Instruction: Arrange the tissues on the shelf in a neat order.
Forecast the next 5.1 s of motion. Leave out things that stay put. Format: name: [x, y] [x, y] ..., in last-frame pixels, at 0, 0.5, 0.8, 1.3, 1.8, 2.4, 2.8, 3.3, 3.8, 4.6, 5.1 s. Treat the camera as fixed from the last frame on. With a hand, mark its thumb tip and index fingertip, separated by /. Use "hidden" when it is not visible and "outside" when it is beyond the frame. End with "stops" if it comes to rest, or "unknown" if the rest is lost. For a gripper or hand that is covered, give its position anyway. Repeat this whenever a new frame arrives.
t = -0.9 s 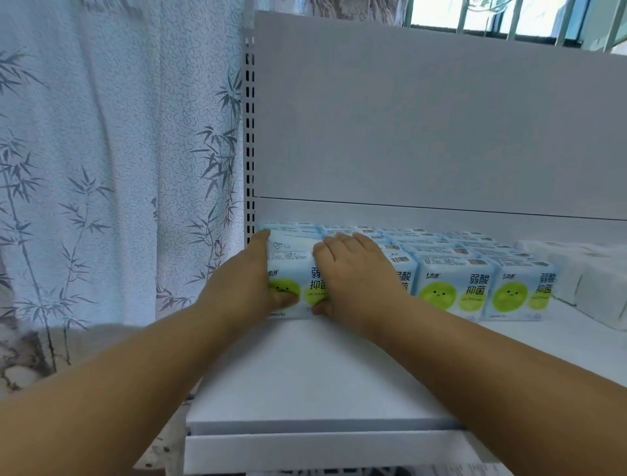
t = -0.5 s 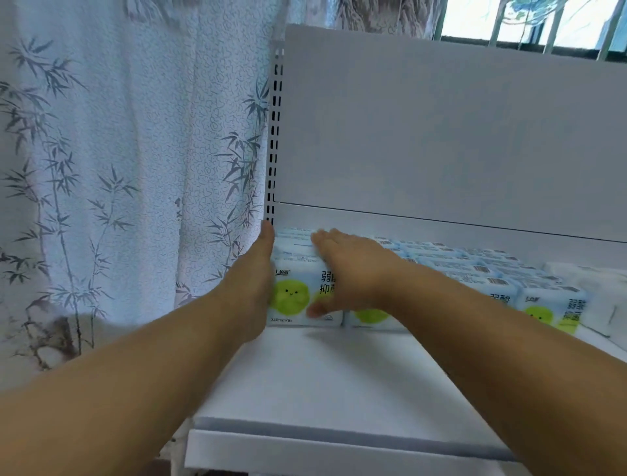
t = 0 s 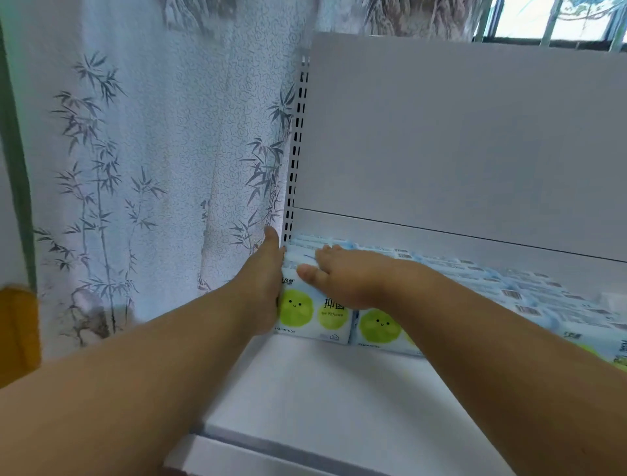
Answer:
left hand: [272, 224]/[309, 253] [280, 221]/[321, 246] [283, 225]/[316, 249] [285, 221]/[318, 244] [285, 221]/[320, 253] [284, 222]/[319, 248] [285, 222]/[325, 250] [290, 225]/[325, 249] [291, 226]/[327, 251] [344, 330]/[370, 248] [352, 330]/[377, 244]
right hand: [300, 267]/[317, 254] [293, 252]/[315, 239] [296, 235]/[317, 233] [296, 237]/[313, 241] [287, 326]/[286, 237] [285, 312]/[288, 234] [302, 241]/[315, 232] [308, 246]/[329, 235] [312, 234]/[330, 231] [387, 343]/[389, 262] [400, 339]/[403, 252]

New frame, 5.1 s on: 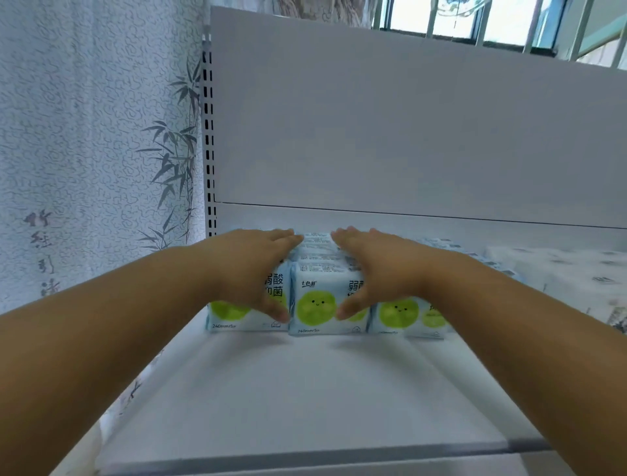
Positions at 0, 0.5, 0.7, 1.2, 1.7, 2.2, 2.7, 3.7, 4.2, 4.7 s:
light blue tissue pack with green smiley: [482, 300] [482, 300] [482, 300] [482, 300] [479, 300] [467, 302] [472, 302] [488, 299] stops
left hand: [291, 320]/[305, 231] [325, 314]/[348, 245] [389, 319]/[388, 238] [424, 314]/[427, 242] [457, 308]/[445, 245] [492, 299]/[456, 253] [490, 299]/[460, 250] [378, 319]/[382, 228] [345, 328]/[352, 238] [275, 323]/[292, 241]
right hand: [337, 319]/[331, 235] [395, 326]/[370, 249] [428, 326]/[397, 241] [444, 306]/[424, 248] [490, 217]/[465, 232] [495, 227]/[445, 251] [478, 223]/[454, 253] [435, 323]/[412, 240] [369, 315]/[365, 229] [330, 310]/[337, 258]

